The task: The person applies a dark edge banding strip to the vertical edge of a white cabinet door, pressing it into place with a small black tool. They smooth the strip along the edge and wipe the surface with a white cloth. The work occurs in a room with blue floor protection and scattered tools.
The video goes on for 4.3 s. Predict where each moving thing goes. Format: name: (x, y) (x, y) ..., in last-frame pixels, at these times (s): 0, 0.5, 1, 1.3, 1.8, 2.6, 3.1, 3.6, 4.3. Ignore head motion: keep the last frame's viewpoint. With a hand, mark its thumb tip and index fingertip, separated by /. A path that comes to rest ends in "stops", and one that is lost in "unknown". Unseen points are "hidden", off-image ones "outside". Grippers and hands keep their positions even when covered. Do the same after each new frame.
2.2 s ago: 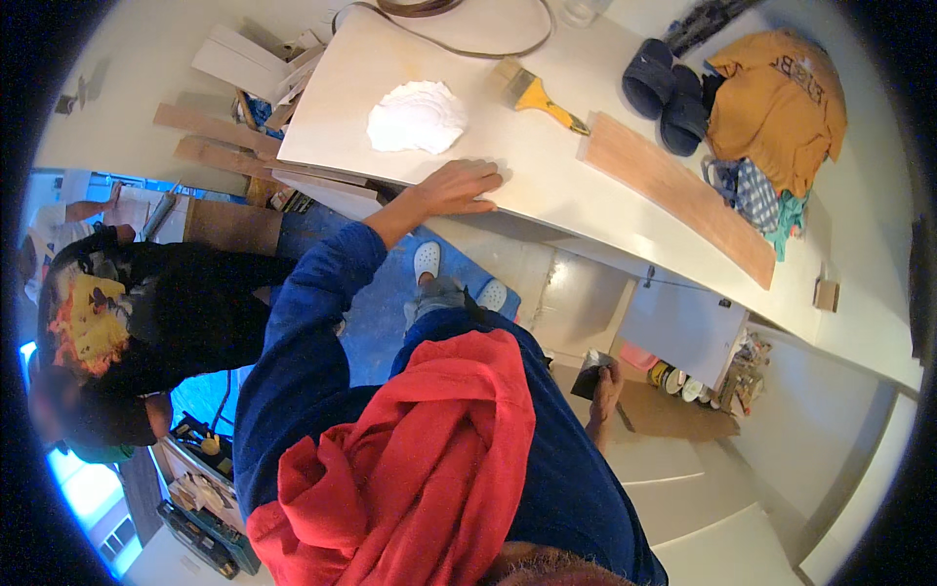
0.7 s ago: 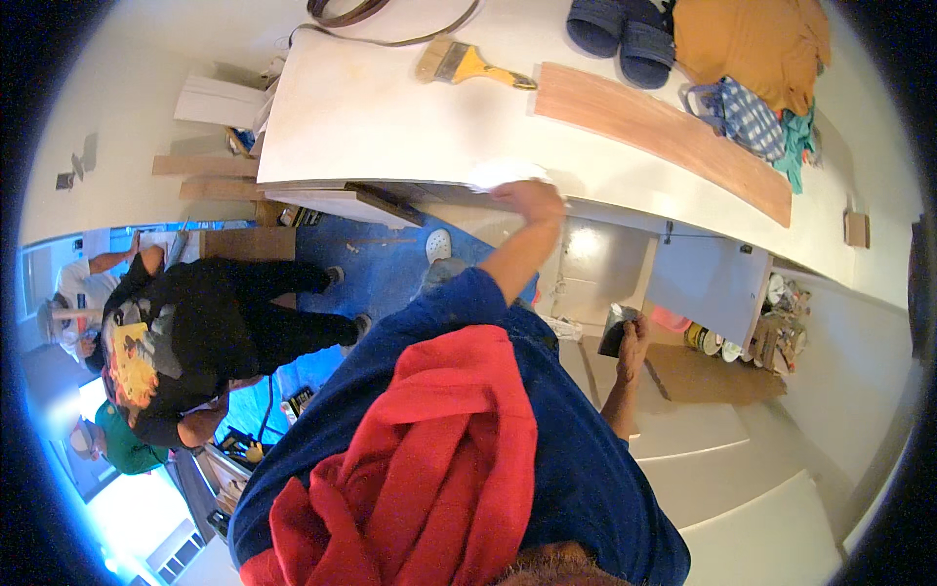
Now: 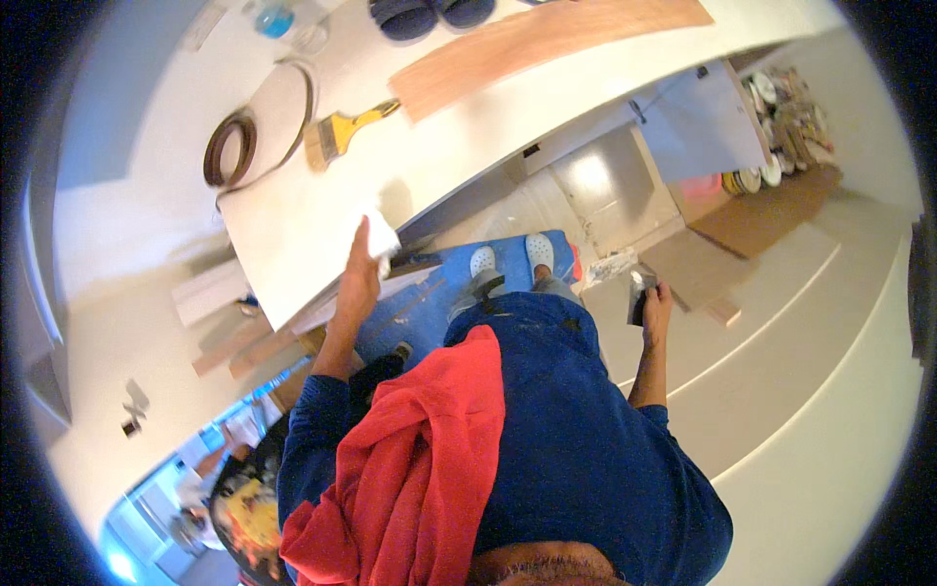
white cloth: (379, 239) (457, 161) (585, 74) (409, 74) (375, 102) stops
small black sanding block: (640, 299) (591, 351) (563, 330) (533, 305) (528, 306) (532, 319) (524, 312) (507, 277) (493, 190)
left hand: (380, 257)/(370, 220) (457, 186)/(475, 156) (546, 73)/(574, 57) (389, 86)/(402, 60) (451, 189)/(437, 174) (530, 137)/(511, 121) (456, 184)/(443, 169) (395, 229)/(386, 215) (400, 169)/(388, 176)
right hand: (649, 290)/(646, 280) (604, 346)/(606, 335) (574, 327)/(583, 315) (546, 297)/(547, 288) (540, 293)/(539, 287) (542, 309)/(542, 304) (536, 301)/(535, 295) (509, 265)/(515, 259) (481, 199)/(491, 189)

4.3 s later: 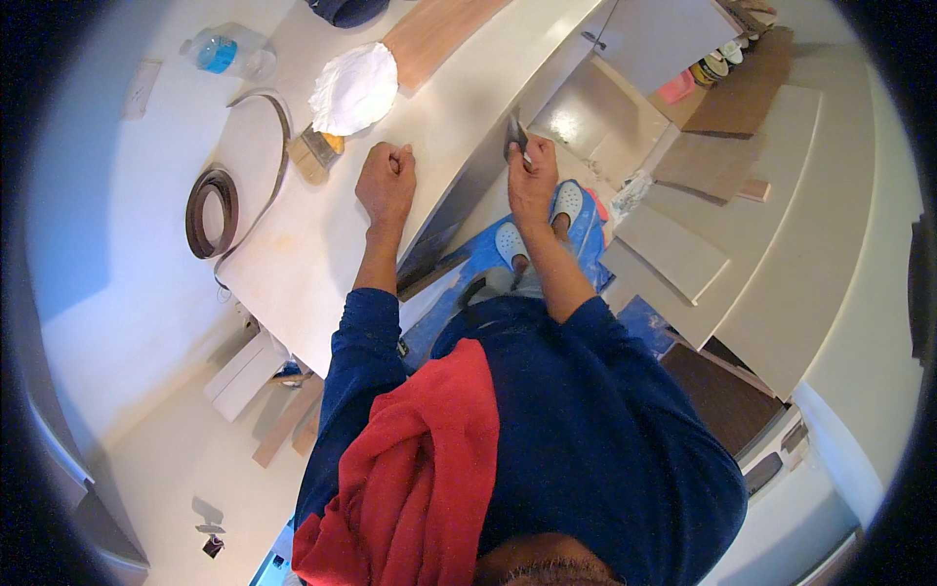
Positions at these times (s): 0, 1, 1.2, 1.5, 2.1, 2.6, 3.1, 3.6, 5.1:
small black sanding block: (517, 135) (482, 148) (483, 146) (473, 161) (521, 105) (535, 84) (514, 101) (499, 113) (463, 170)
right hand: (509, 148)/(514, 135) (462, 163)/(496, 128) (466, 157)/(499, 123) (462, 163)/(492, 127) (485, 128)/(525, 99) (515, 92)/(543, 75) (496, 111)/(524, 90) (479, 126)/(514, 106) (450, 172)/(485, 145)

